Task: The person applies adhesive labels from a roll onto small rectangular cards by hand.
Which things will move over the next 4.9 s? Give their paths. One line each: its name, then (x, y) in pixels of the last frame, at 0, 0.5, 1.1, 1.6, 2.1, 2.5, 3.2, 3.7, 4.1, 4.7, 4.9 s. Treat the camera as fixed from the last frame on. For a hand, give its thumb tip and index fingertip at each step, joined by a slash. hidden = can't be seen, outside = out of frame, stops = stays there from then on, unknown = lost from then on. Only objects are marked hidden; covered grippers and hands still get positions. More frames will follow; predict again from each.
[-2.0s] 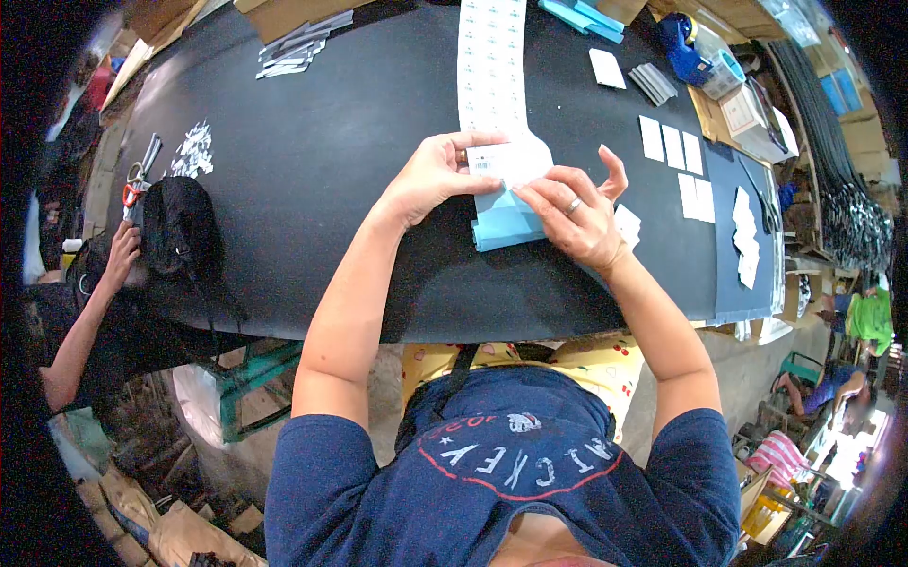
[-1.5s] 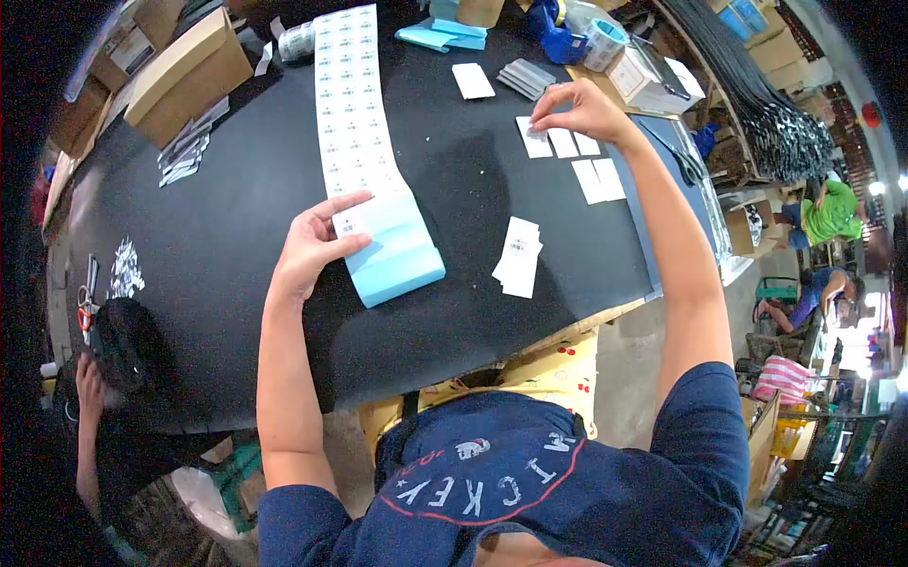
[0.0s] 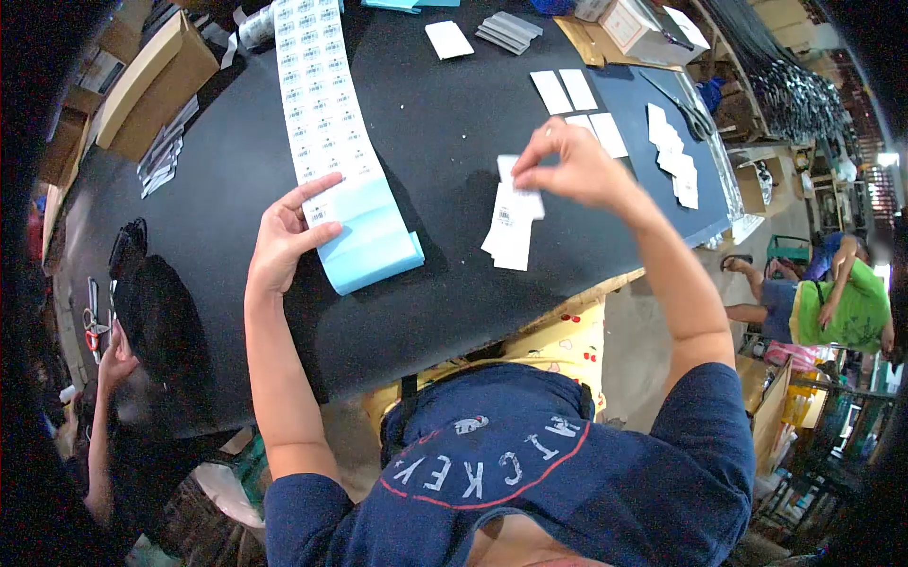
label strip with blue backing: (326, 135) (324, 133) (332, 140) (334, 141) (335, 138) (327, 135) (315, 143) stops
white rectangular card: (521, 187) (509, 210) stops
small barcode sticker: (519, 186) (506, 212) stops
left hand: (345, 229)/(337, 180) (344, 231)/(339, 180) (344, 228)/(333, 174) (343, 226)/(333, 175) (342, 222)/(329, 169) (341, 210)/(326, 169) stops
right hand: (523, 185)/(520, 173) (511, 217)/(512, 209) (526, 232)/(497, 191) (533, 265)/(493, 218) (529, 270)/(492, 229) (522, 264)/(489, 209) (331, 211)/(317, 200) (332, 211)/(325, 207) (335, 215)/(323, 207) (334, 212)/(315, 203) (336, 211)/(321, 210)

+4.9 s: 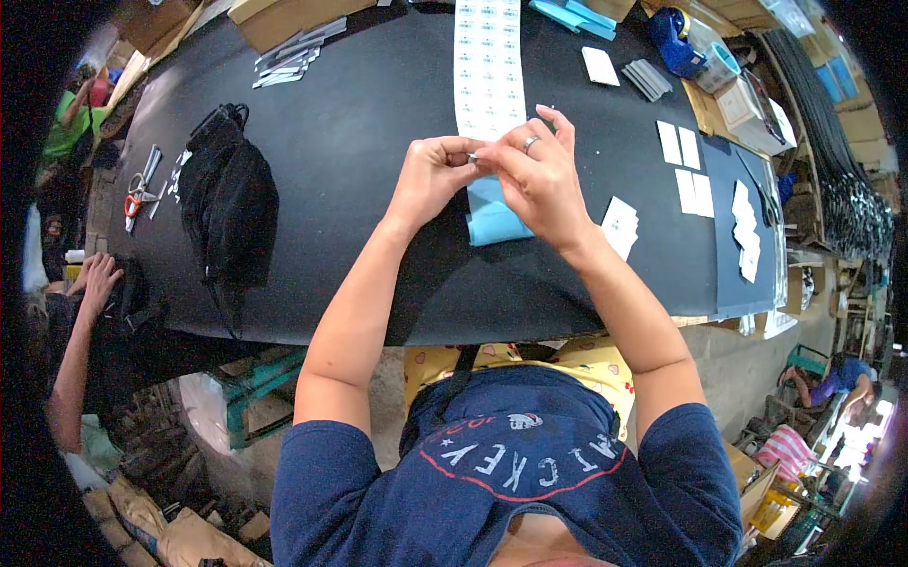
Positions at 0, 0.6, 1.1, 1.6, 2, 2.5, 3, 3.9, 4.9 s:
label strip with blue backing: (491, 106) (487, 107) (492, 88) (493, 88) (493, 87) (493, 99) (496, 90) stops
white rectangular card: (687, 193) (687, 193) (687, 193) (687, 193) (686, 193) (638, 227) (618, 227) (619, 226) hidden
stack of labeled white cards: (620, 230) (620, 230) (620, 230) (620, 230) (620, 230) (620, 230) (620, 230) (620, 230) (628, 248)
small barcode sticker: (472, 157) (548, 181) (698, 194) (690, 192) (688, 191) (636, 225) (616, 226) hidden hidden
left hand: (486, 165)/(491, 148) (480, 183)/(475, 130) (466, 153)/(467, 131) (474, 154)/(466, 133) (473, 156)/(466, 132) (471, 146)/(461, 118) (448, 132)/(429, 102) (557, 184)/(567, 148) (613, 248)/(616, 205)
right hand: (495, 166)/(485, 158) (574, 192)/(563, 180) (701, 193)/(698, 188) (692, 191)/(688, 184) (688, 193)/(686, 187) (641, 226)/(640, 217) (617, 230)/(620, 222) (615, 273)/(609, 224) (606, 281)/(601, 233)

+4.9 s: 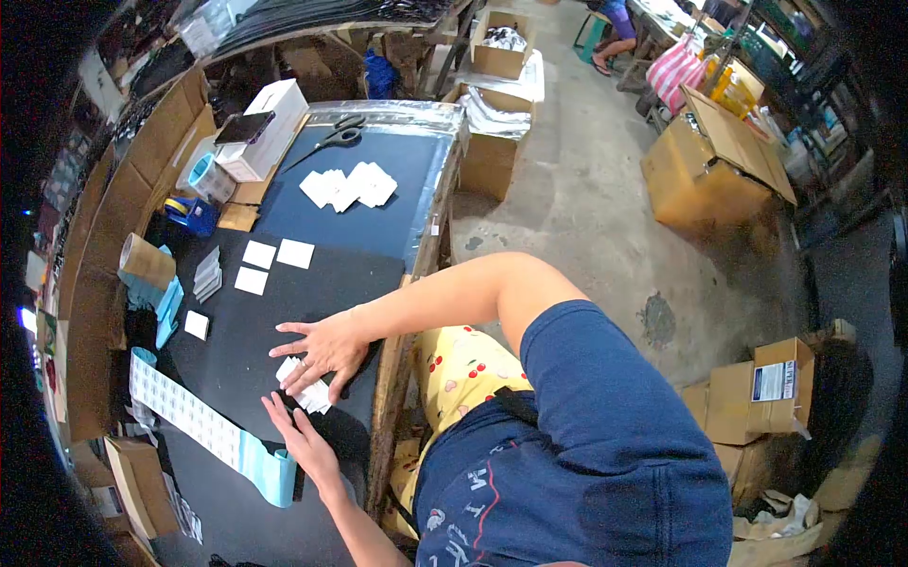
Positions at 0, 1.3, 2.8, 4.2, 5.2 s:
stack of labeled white cards: (304, 386) (317, 394) (307, 371) (305, 346) (293, 365)
left hand: (295, 409)/(267, 394) (343, 409)/(298, 396) (308, 400)/(301, 384) (310, 348)/(274, 331) (284, 358)/(281, 343)
right hand: (334, 404)/(293, 402) (321, 390)/(302, 379) (301, 378)/(288, 358) (317, 349)/(300, 337) (318, 364)/(302, 350)

